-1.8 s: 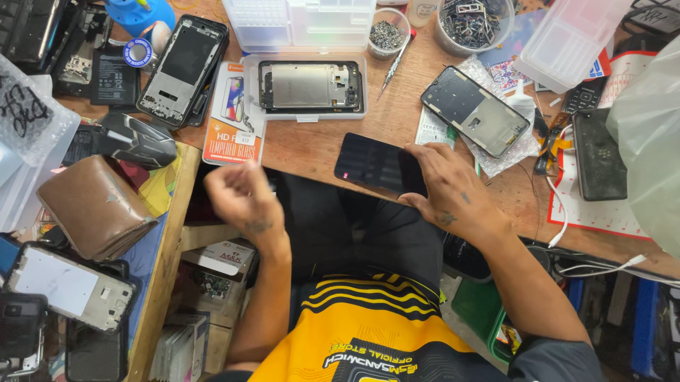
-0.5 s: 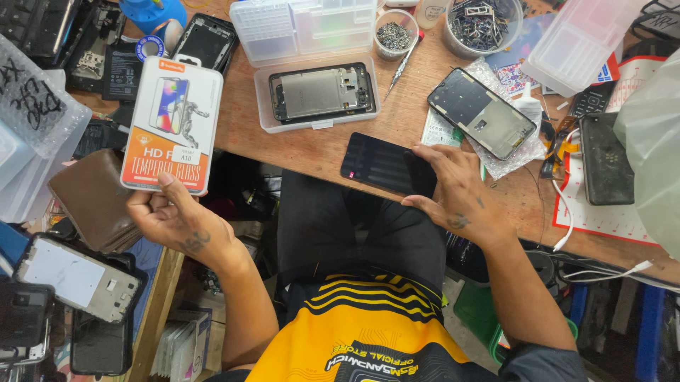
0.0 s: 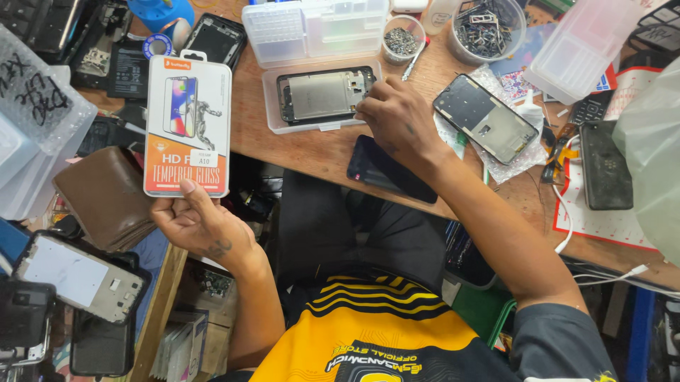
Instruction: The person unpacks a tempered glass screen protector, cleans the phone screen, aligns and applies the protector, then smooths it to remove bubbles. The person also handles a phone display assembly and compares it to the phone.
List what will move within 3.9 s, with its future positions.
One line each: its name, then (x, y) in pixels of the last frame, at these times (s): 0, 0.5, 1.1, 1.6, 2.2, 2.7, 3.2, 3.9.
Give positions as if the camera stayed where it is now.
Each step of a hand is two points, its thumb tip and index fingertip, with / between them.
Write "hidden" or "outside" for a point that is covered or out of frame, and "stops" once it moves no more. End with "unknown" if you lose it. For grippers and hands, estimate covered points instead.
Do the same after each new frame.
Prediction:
orange and white tempered glass case: (188, 125) (215, 122) (386, 106) (420, 128) (397, 144) (369, 138) (337, 141) (313, 142)
white protective sleeve: hidden hidden hidden hidden hidden (385, 134) (439, 105) (415, 103)
clear lidded box holding phone frame: (322, 92) (318, 86) (312, 80) stops
left hand: (184, 181)/(182, 184) (211, 181)/(202, 179) (355, 157)/(329, 147) (434, 188)/(401, 145) (387, 170)/(368, 150) (379, 168)/(348, 148) (366, 158)/(323, 155) (338, 164)/(300, 157)
right hand: (357, 115)/(359, 111) (356, 112)/(347, 111) (407, 132)/(401, 129) (431, 166)/(425, 145) (425, 154)/(429, 143) (390, 158)/(388, 149) (458, 119)/(459, 123) (432, 107)/(441, 88)

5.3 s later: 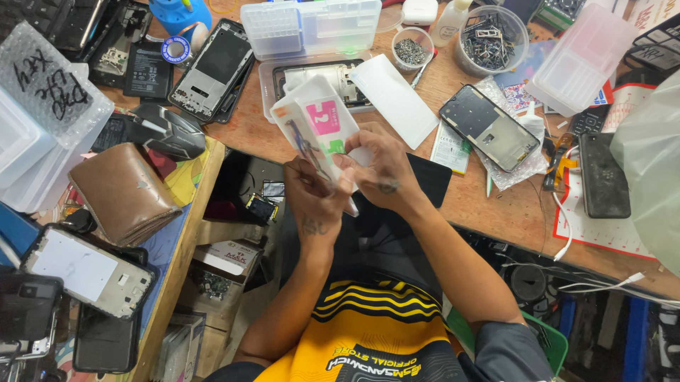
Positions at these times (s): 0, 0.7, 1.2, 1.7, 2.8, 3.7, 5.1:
orange and white tempered glass case: (317, 138) (286, 150) (356, 163) (477, 162) hidden hidden hidden
white protective sleeve: (394, 100) (394, 100) (394, 100) (394, 100) (394, 100) (399, 82) (385, 168)
pink and green wipe packets: (327, 127) (336, 94) stops
left hand: (348, 177)/(320, 171) (314, 178)/(280, 178) (364, 190)/(344, 179) (411, 199)/(415, 180) (356, 157)/(357, 149) (366, 124)/(358, 110) (387, 170)/(384, 166)
right hand: (336, 161)/(347, 148) (347, 135)/(356, 116) (383, 212)/(375, 194) (501, 184)/(501, 169) (415, 134)/(430, 99) (418, 97)/(432, 69) (421, 125)/(421, 109)

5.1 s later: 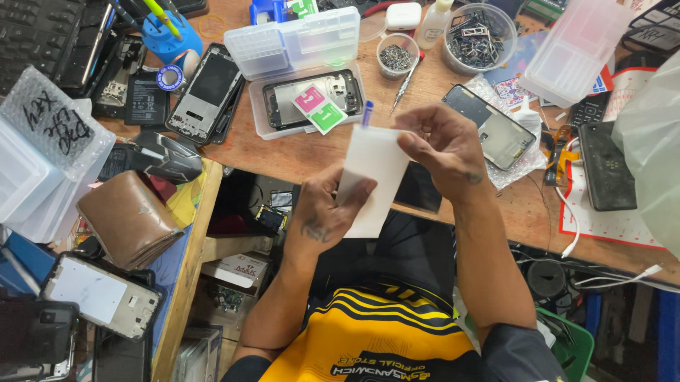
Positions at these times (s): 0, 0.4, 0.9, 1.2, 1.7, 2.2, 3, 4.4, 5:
white protective sleeve: (372, 180) (364, 204) (285, 146) (267, 161) (290, 167) (303, 168) (524, 219) hidden hidden
clear tempered glass protector: (378, 159) (432, 103) (428, 119) (368, 100) (342, 94) (333, 98) stops
black phone display panel: (409, 185) (409, 185) (409, 185) (409, 185) (409, 185) (409, 185) (409, 185) (397, 169) (401, 172)
left hand: (373, 183)/(372, 178) (364, 203)/(364, 195) (284, 152)/(277, 138) (266, 161)/(260, 148) (286, 166)/(283, 156) (297, 168)/(295, 157) (335, 186)/(332, 171) (353, 165)/(354, 146) (361, 158)/(355, 158)
right hand: (404, 135)/(404, 117) (461, 74)/(454, 80) (466, 79)/(472, 76) (406, 67)/(415, 62) (383, 74)/(391, 71) (376, 95)/(390, 92) (528, 192)/(520, 185) (402, 201)/(409, 149) (400, 204)/(411, 150)

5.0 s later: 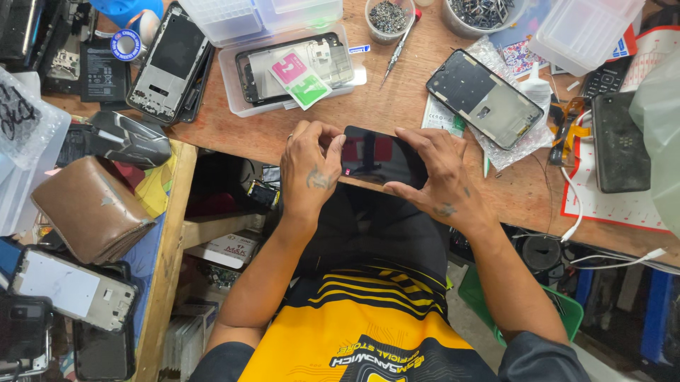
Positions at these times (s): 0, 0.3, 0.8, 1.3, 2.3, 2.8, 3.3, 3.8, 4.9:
clear display film with pink tab: (385, 157) (385, 157) (387, 157) (377, 156) (387, 172) (405, 180) (417, 192) (421, 200) (431, 217)
left hand: (343, 137)/(336, 137) (344, 133)/(335, 140) (352, 137)/(346, 143) (368, 171)/(360, 173) (383, 200)/(379, 201) (405, 222)/(398, 219) (417, 242)/(409, 240) (418, 250)/(411, 246) (432, 268)/(423, 267)
right hand: (386, 191)/(400, 129) (387, 191)/(402, 127) (384, 189)/(404, 127) (382, 184)/(412, 122) (387, 187)/(425, 131) (395, 192)/(440, 131) (397, 191)/(440, 128) (405, 187)/(446, 127) (427, 195)/(447, 146)

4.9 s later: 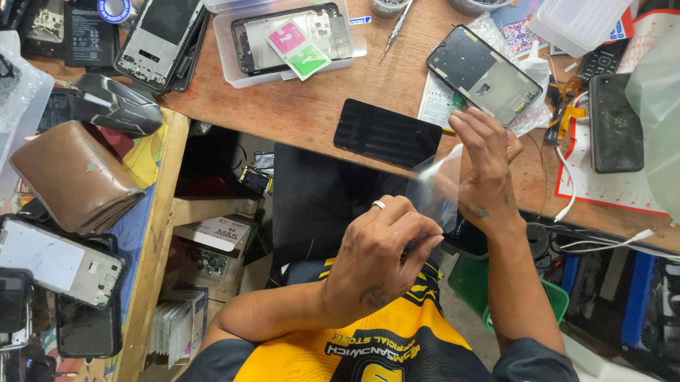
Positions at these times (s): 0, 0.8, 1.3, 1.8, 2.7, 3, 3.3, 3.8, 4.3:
clear tempered glass protector: (312, 40) (312, 40) (312, 40) (312, 40) (311, 26) (324, 23) (362, 8) (422, 3) (422, 54)
clear display film with pink tab: (438, 189) (454, 214) (521, 307) hidden hidden hidden hidden hidden hidden
left hand: (439, 238)/(430, 236) (464, 268)/(457, 259) (466, 281)/(461, 267) (405, 213)/(402, 201) (311, 136)/(313, 125) (317, 118)/(312, 107) (345, 73)/(332, 34) (361, 39)/(353, 35) (401, 40)/(388, 40)
right hand: (430, 173)/(453, 120) (449, 188)/(452, 182) (508, 304)/(511, 291) (470, 310)/(472, 293) (361, 62)/outside (366, 64)/outside (403, 63)/outside (467, 40)/outside (396, 90)/(445, 2)

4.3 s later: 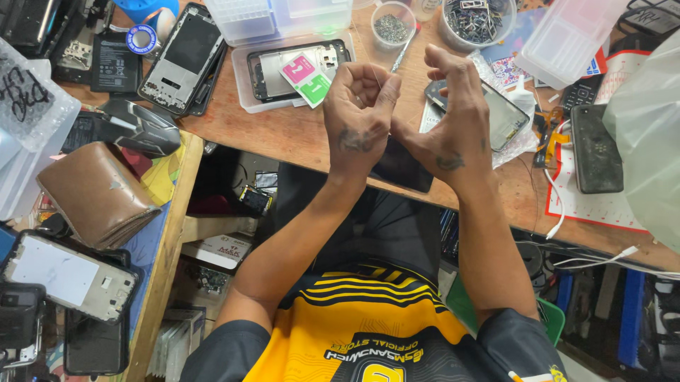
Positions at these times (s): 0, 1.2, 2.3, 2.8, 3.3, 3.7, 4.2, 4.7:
clear tempered glass protector: (414, 90) (454, 103) (477, 101) (524, 105) (615, 71) (644, 79) (636, 120) (493, 163)
clear backing film with pull tab: hidden (451, 102) (469, 99) (505, 109) (490, 104) (477, 100) (430, 142) (285, 262)
left hand: (396, 78)/(384, 77) (393, 51)/(402, 61) (463, 54)/(466, 66) (478, 89)/(475, 103) (430, 89)/(427, 98) (391, 80)/(392, 90) (327, 136)/(332, 145) (207, 214)/(214, 219)
right hand: (392, 120)/(432, 46) (456, 144)/(503, 81) (449, 159)/(489, 95) (494, 150)/(517, 82) (534, 128)/(560, 74) (537, 127)/(584, 78) (522, 168)/(596, 110) (457, 191)/(516, 137)

